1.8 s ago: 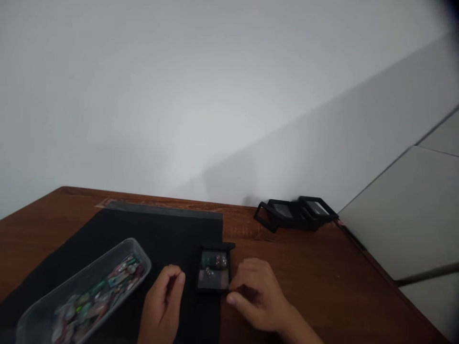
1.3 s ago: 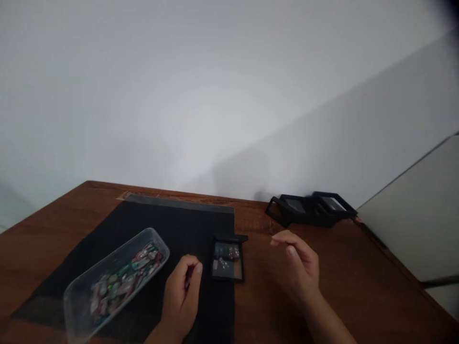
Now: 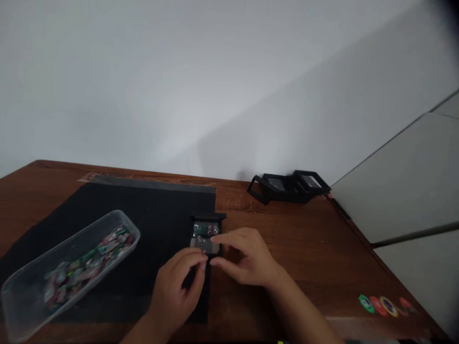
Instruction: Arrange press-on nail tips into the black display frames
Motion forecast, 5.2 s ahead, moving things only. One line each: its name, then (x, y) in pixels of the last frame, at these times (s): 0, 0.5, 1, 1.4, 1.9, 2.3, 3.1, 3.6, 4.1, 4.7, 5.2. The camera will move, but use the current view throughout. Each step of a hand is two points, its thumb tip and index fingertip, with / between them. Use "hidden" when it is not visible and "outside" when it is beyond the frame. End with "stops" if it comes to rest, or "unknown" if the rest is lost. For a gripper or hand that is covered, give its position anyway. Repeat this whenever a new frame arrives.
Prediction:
pink jeweled nail tip: hidden hidden hidden hidden (206, 255) (209, 252) (211, 240) (202, 241) (202, 241) (202, 242) (212, 238)
left hand: (200, 264)/(208, 261) (202, 265)/(208, 265) (202, 263)/(204, 256) (201, 262)/(204, 252) (202, 262)/(207, 253) (202, 259)/(204, 255) (196, 247)/(197, 237) (193, 244)/(191, 232) (192, 246)/(195, 239) (193, 246)/(195, 241) (196, 246)/(194, 230)
right hand: (213, 263)/(212, 243) (212, 260)/(210, 246) (211, 259)/(208, 252) (212, 257)/(206, 253) (212, 257)/(207, 258) (216, 250)/(213, 252) (216, 244)/(218, 249) (209, 250)/(205, 246) (210, 248)/(205, 243) (211, 244)/(210, 245) (217, 241)/(216, 243)

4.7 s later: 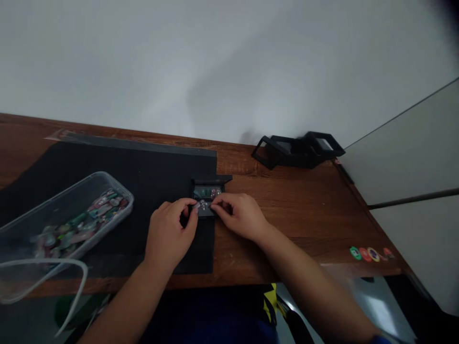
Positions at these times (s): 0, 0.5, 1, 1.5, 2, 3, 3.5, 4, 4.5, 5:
black hinged display frame: (208, 197) (212, 196) (224, 193) (229, 187) (233, 192) stops
pink jeweled nail tip: (205, 205) (215, 201) (223, 201) (228, 195) (231, 198) (228, 198) (230, 199) (231, 196) (226, 199) (225, 199)
left hand: (195, 209)/(197, 204) (199, 209)/(196, 194) (204, 211)/(207, 193) (208, 209)/(214, 189) (206, 212)/(222, 204) (208, 210)/(212, 199) (207, 212)/(209, 207) (208, 214)/(212, 207) (210, 215)/(212, 213) (209, 213)/(207, 212)
right hand: (215, 207)/(214, 208) (221, 204)/(220, 206) (230, 201)/(231, 204) (233, 196)/(235, 201) (236, 200)/(239, 205) (234, 200)/(235, 202) (235, 201)/(239, 202) (237, 199)/(240, 205) (237, 203)/(229, 199) (233, 204)/(232, 198)

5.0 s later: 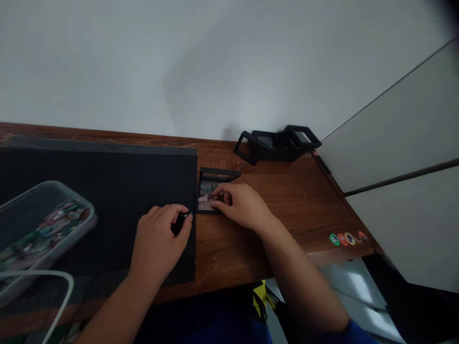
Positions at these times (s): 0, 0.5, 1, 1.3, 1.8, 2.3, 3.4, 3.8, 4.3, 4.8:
left hand: (189, 216)/(187, 215) (189, 215)/(183, 199) (198, 218)/(200, 200) (194, 213)/(197, 204) (193, 214)/(195, 210) (196, 214)/(196, 212) (198, 200)/(201, 193) (203, 201)/(203, 188) (205, 201)/(201, 204) (200, 206)/(202, 208)
right hand: (215, 203)/(214, 197) (206, 204)/(204, 196) (209, 205)/(207, 198) (211, 200)/(207, 199) (212, 202)/(204, 196) (212, 203)/(209, 196) (207, 204)/(204, 199) (217, 200)/(213, 190) (217, 206)/(211, 200) (221, 205)/(213, 201)

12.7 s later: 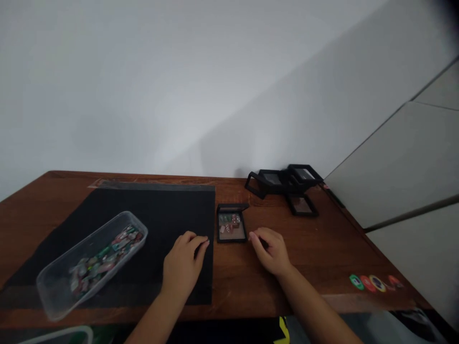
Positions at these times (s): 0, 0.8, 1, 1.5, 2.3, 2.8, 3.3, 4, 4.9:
left hand: (204, 242)/(207, 240) (207, 245)/(212, 245) (208, 247)/(211, 245) (208, 244)/(208, 239) (232, 240)/(226, 232) (229, 236)/(227, 233) (231, 237)/(225, 236) (228, 239)/(220, 228) (219, 239)/(221, 231)
right hand: (252, 234)/(253, 244) (253, 231)/(256, 245) (254, 230)/(257, 245) (251, 235)/(255, 249) (227, 256)/(227, 239) (227, 251)/(226, 235) (227, 253)/(229, 235) (225, 257)/(224, 241) (228, 249)/(222, 236)

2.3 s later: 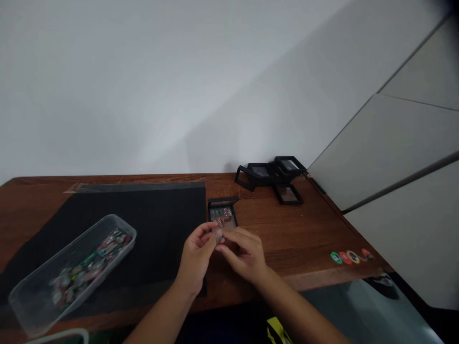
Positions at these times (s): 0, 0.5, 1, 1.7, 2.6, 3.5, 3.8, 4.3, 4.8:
green jeweled nail tip: (219, 235) (218, 236) (218, 239) (215, 242) (216, 235) (228, 223) (228, 223) (228, 220) hidden
left hand: (222, 232)/(217, 226) (220, 229)/(218, 227) (222, 229)/(217, 230) (219, 231)/(211, 222) (210, 232)/(212, 225) (196, 245)/(200, 247) (195, 245)/(201, 249) (161, 231)/(148, 217) (104, 251)/(100, 246)
right hand: (218, 247)/(217, 232) (219, 243)/(217, 228) (219, 245)/(219, 227) (217, 249)/(215, 234) (220, 242)/(214, 229) (231, 226)/(225, 220) (231, 226)/(225, 218) (230, 223)/(234, 226) (230, 226)/(234, 230)

